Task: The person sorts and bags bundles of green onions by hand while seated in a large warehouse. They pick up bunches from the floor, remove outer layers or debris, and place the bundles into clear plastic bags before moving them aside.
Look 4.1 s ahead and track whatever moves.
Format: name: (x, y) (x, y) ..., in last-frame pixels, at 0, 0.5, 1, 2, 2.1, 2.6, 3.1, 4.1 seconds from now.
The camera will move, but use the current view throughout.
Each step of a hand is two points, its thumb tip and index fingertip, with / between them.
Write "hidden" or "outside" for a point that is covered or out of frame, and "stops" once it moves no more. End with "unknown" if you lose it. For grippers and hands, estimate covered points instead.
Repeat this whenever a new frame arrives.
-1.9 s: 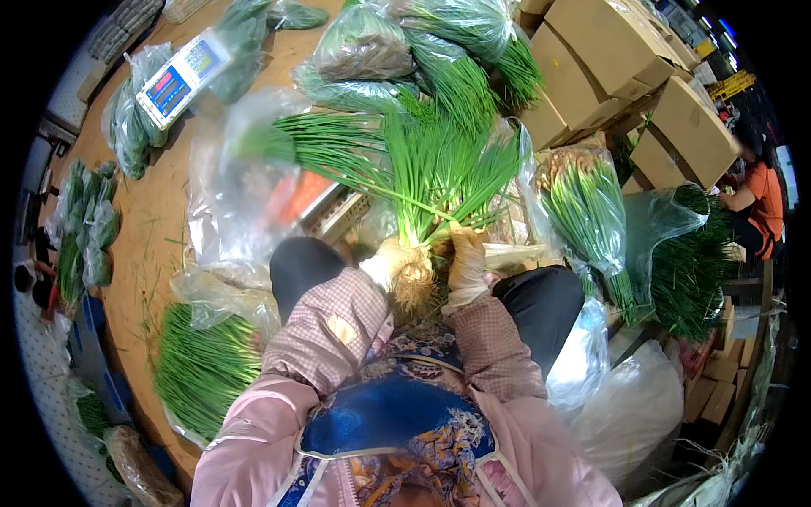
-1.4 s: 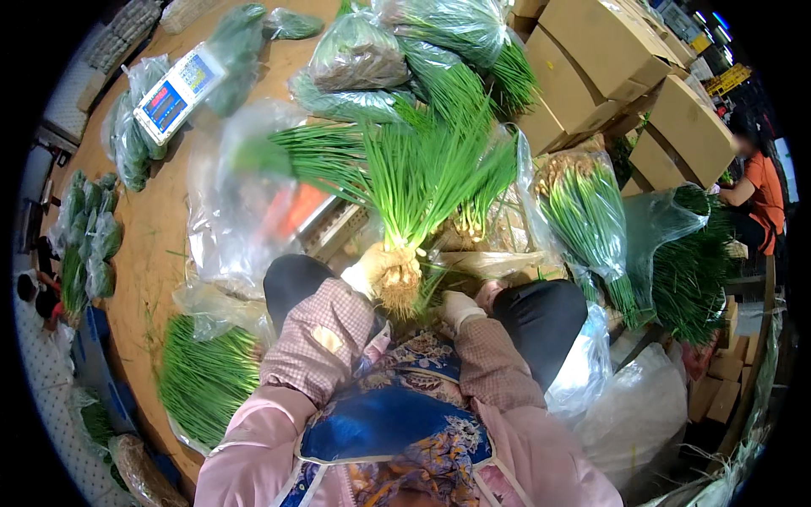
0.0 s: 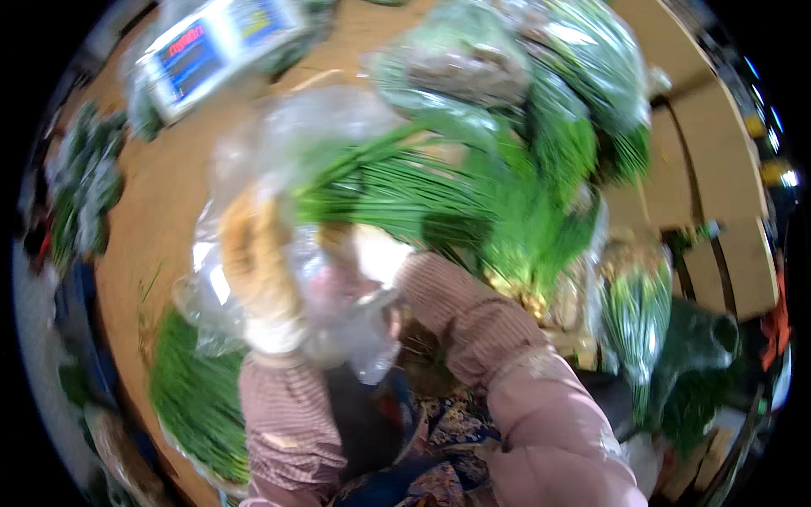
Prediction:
bunch of green onions: (380, 196) (389, 176) stops
bunch of green onions: hidden (564, 253) (552, 253) (587, 267) (546, 274) (527, 315) (506, 294) (522, 329)
left hand: (266, 208)/(260, 186) (462, 221)/(456, 168) (520, 251)/(540, 226) (556, 352)/(549, 314) (530, 353)/(521, 323) (510, 370)/(520, 352) (483, 342)/(474, 328) (500, 364)/(513, 348)
right hand: (337, 251)/(325, 236) (534, 293)/(559, 284) (530, 287)/(530, 289) (547, 331)/(570, 299) (498, 367)/(544, 311) (575, 370)/(577, 351) (469, 355)/(482, 347) (619, 357)/(601, 351)

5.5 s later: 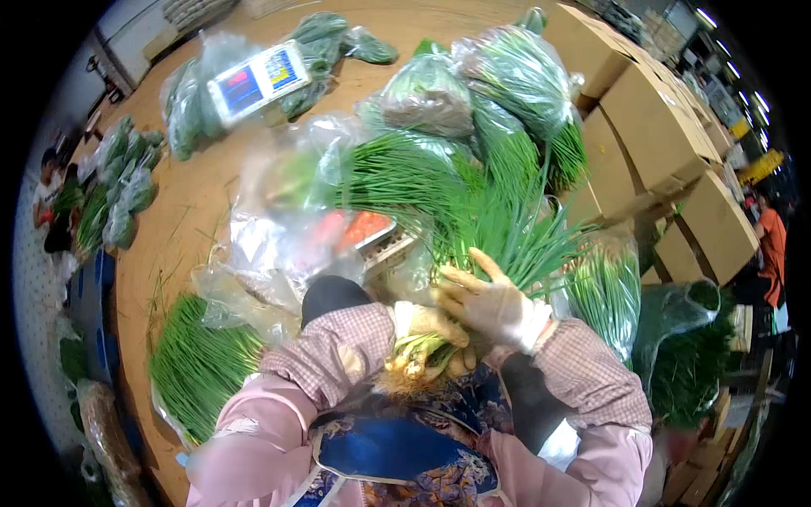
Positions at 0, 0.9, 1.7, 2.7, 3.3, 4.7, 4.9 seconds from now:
bunch of green onions: (488, 260) (331, 188) (377, 192) (377, 192) (377, 192) hidden hidden
bunch of green onions: hidden hidden (502, 201) (521, 207) (524, 191) (485, 256) (484, 265)
open clear plastic bag: (294, 196) (303, 188) (320, 197) stops
left hand: (443, 342)/(461, 346) (335, 180)/(327, 168) (454, 247)/(468, 232) (468, 259)/(477, 245) (469, 262)/(478, 248) (467, 320)/(474, 306) (467, 319)/(475, 301)
right hand: (461, 310)/(435, 294) (309, 236)/(308, 220) (496, 298)/(498, 301) (497, 284)/(506, 291) (507, 271)/(502, 274) (461, 309)/(471, 317) (480, 297)/(494, 289)

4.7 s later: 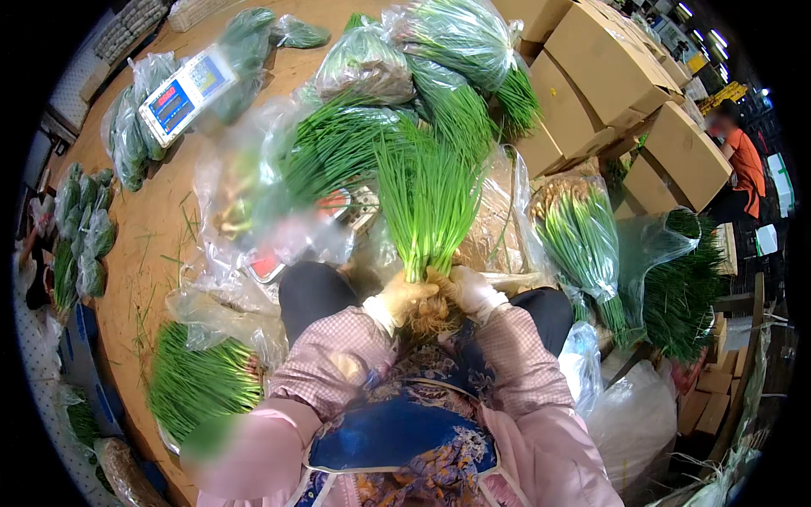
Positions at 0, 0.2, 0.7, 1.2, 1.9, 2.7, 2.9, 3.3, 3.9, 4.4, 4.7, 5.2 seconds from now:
bunch of green onions: (428, 215) (428, 227) (411, 231) (426, 224) (421, 234) (418, 219) (419, 222) (425, 225) (422, 223) (424, 222) (425, 220) (412, 216)
left hand: (438, 285)/(442, 269) (437, 284)/(443, 263) (430, 284)/(437, 264) (417, 281)/(430, 275) (429, 286)/(438, 267) (431, 291)/(426, 269) (433, 289)/(429, 268) (430, 288)/(429, 265) (403, 262)/(414, 260) (421, 279)/(429, 277) (423, 280)/(426, 281) (415, 274)/(427, 273)
right hand: (429, 275)/(443, 280) (446, 258)/(460, 248) (501, 219)/(498, 221) (432, 268)/(452, 244) (450, 249)/(453, 244) (434, 226)/(445, 205) (435, 229)/(457, 199) (435, 243)/(435, 223) (431, 263)/(433, 252) (446, 255)/(447, 238) (429, 240)/(431, 245) (464, 237)/(456, 248)

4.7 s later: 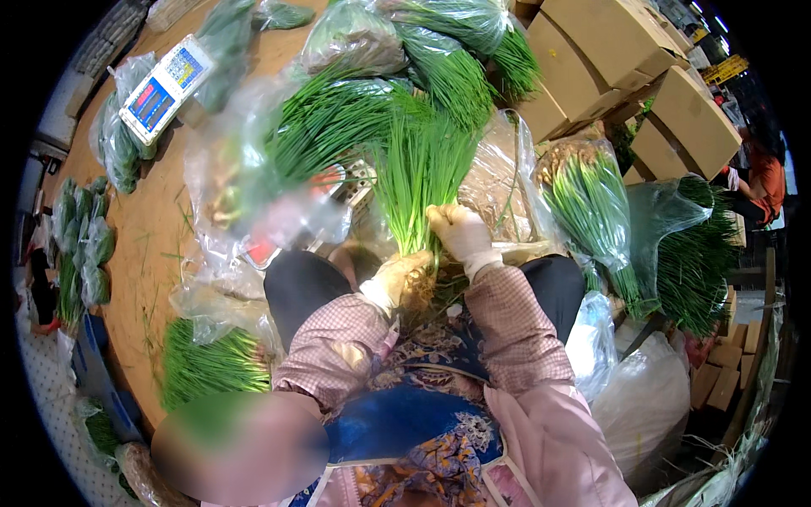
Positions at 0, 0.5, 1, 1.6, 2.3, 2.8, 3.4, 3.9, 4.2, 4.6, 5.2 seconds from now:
bunch of green onions: (418, 190) (413, 188) (413, 193) (412, 193) (413, 199) (413, 192) (415, 204) (416, 196) (430, 189) (484, 204) (455, 195)
left hand: (426, 254)/(429, 255) (418, 248)/(431, 246) (415, 243)/(424, 242) (417, 250)/(423, 243) (407, 236)/(432, 238) (418, 267)/(424, 256) (422, 260)/(436, 249) (422, 256)/(424, 240) (435, 263)/(426, 238) (465, 280)/(456, 251) (439, 253)/(427, 243)
right hand: (430, 211)/(433, 216) (467, 207)/(459, 218) (432, 228)/(457, 189) (441, 229)/(430, 214) (461, 199)/(454, 197) (403, 250)/(404, 235) (570, 191)/(576, 195) (474, 233)/(479, 230) (438, 255)/(427, 240) (476, 243)/(452, 237) (433, 258)/(427, 247)

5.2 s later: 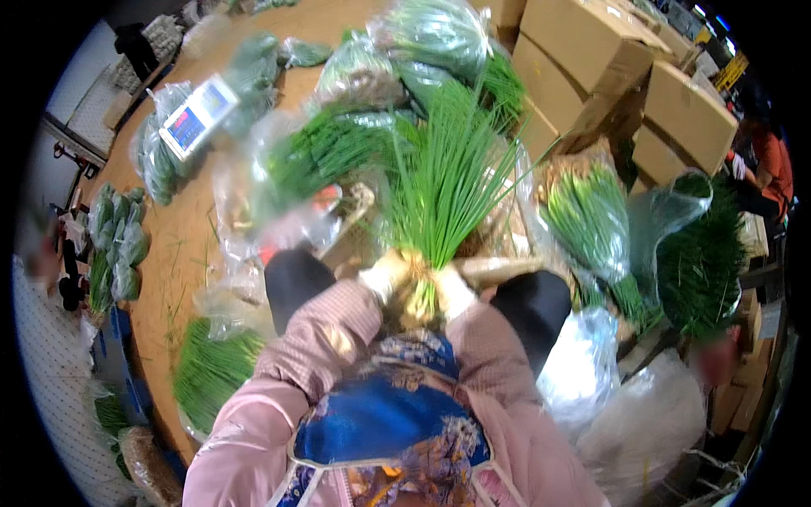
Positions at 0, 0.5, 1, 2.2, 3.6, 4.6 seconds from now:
bunch of green onions: (440, 209) (429, 213) (437, 200) (413, 211) (410, 216) (421, 210)
left hand: (423, 261)/(416, 254) (413, 264)/(419, 259) (441, 274)/(431, 261) (426, 282)/(418, 266) (425, 279)/(421, 265) (438, 271)/(427, 257)
right hand: (417, 264)/(414, 256) (424, 267)/(414, 263) (420, 255)/(415, 240) (415, 259)/(421, 267) (424, 260)/(427, 257) (528, 217)/(522, 185)

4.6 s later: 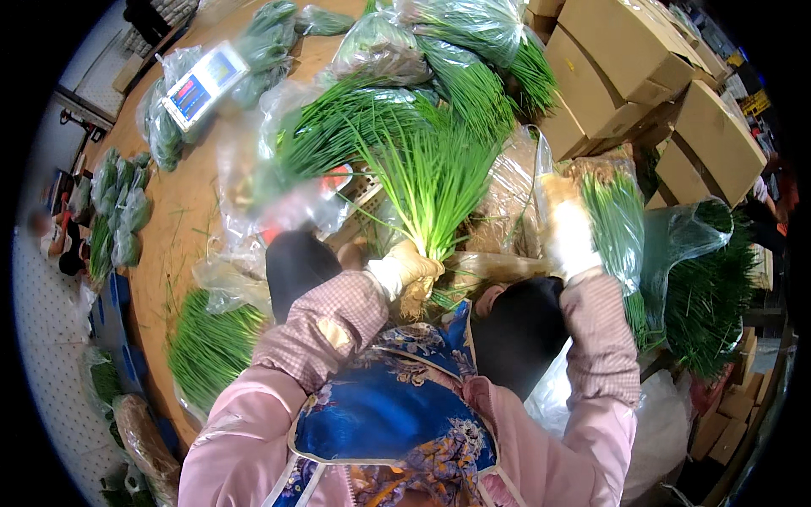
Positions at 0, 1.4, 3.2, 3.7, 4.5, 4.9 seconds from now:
bunch of green onions: (431, 203) (280, 138) (314, 146) stops
bunch of green onions: hidden hidden (455, 163) (445, 167) (419, 194) (423, 198)
open clear plastic bag: (272, 162) (244, 150) (264, 162) stops
left hand: (443, 266)/(432, 249) (286, 122)/(282, 122) (443, 215)/(444, 205) (428, 202)/(418, 211) (422, 245)/(430, 245) (403, 255)/(426, 252)
right hand: (543, 220)/(541, 186) (284, 157)/(281, 155) (478, 206)/(475, 211) (473, 192)/(456, 189) (418, 238)/(414, 239) (452, 255)/(449, 251)

